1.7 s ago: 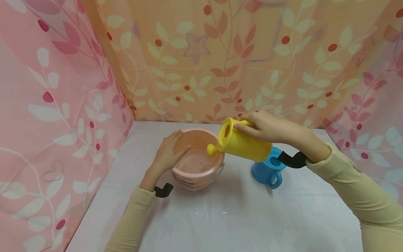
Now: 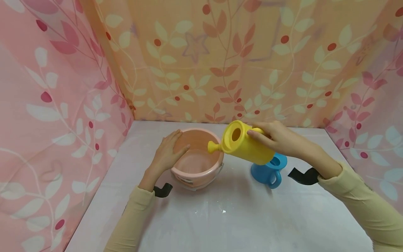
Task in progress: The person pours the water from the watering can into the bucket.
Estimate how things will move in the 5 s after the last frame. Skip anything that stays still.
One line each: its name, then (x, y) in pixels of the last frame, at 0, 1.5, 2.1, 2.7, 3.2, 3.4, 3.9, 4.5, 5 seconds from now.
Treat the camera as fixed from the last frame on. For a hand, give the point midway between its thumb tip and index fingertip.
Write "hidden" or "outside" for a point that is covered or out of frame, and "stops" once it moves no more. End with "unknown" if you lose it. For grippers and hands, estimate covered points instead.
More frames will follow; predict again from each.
yellow watering can: (247, 143) (262, 143) (273, 144) (281, 142) (289, 139) (294, 138) (301, 135) (304, 136) (305, 138)
right hand: (245, 134) (269, 135) (285, 134) (302, 134) (313, 135) (318, 135) (323, 136) (325, 139) (322, 143)

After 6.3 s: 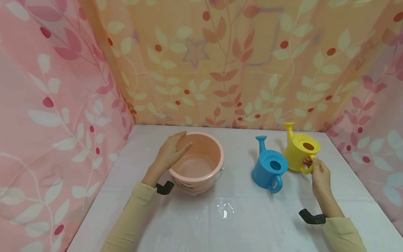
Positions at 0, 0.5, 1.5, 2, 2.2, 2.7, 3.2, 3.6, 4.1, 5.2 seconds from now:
right hand: (313, 157) (311, 159) (318, 164) (315, 168) (309, 170) (294, 175) (284, 178) (280, 180) (277, 181) (280, 181)

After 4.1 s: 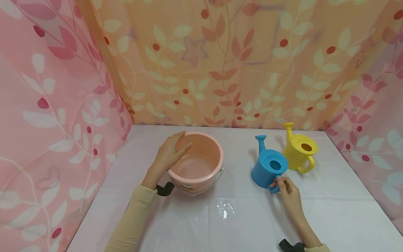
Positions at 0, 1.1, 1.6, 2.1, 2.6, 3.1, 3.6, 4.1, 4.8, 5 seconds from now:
blue watering can: (269, 169) (271, 170) (273, 171) (274, 170) (273, 165) (270, 162) (265, 161) (257, 162) (249, 163) (248, 162)
right hand: (277, 181) (280, 181) (284, 180) (287, 179) (289, 174) (288, 170) (284, 167) (277, 169) (269, 166) (268, 163)

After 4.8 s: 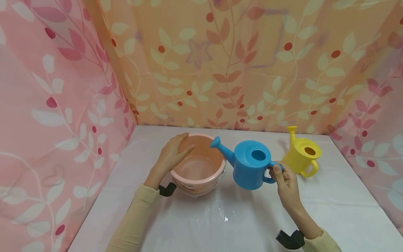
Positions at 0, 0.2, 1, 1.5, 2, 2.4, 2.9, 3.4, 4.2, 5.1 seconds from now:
blue watering can: (251, 165) (251, 164) (250, 161) (250, 160) (250, 159) stops
right hand: (271, 168) (271, 166) (269, 157) (269, 154) (269, 154) (269, 153) (268, 152) (268, 152) (266, 151) (265, 150)

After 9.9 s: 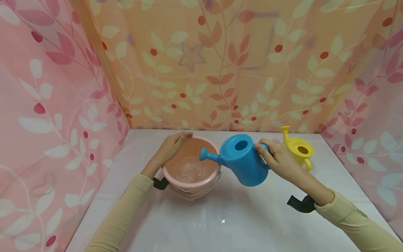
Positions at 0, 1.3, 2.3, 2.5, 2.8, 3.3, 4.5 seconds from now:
left hand: (189, 134) (189, 134) (190, 136) (190, 138) (190, 139) (191, 142) (194, 146)

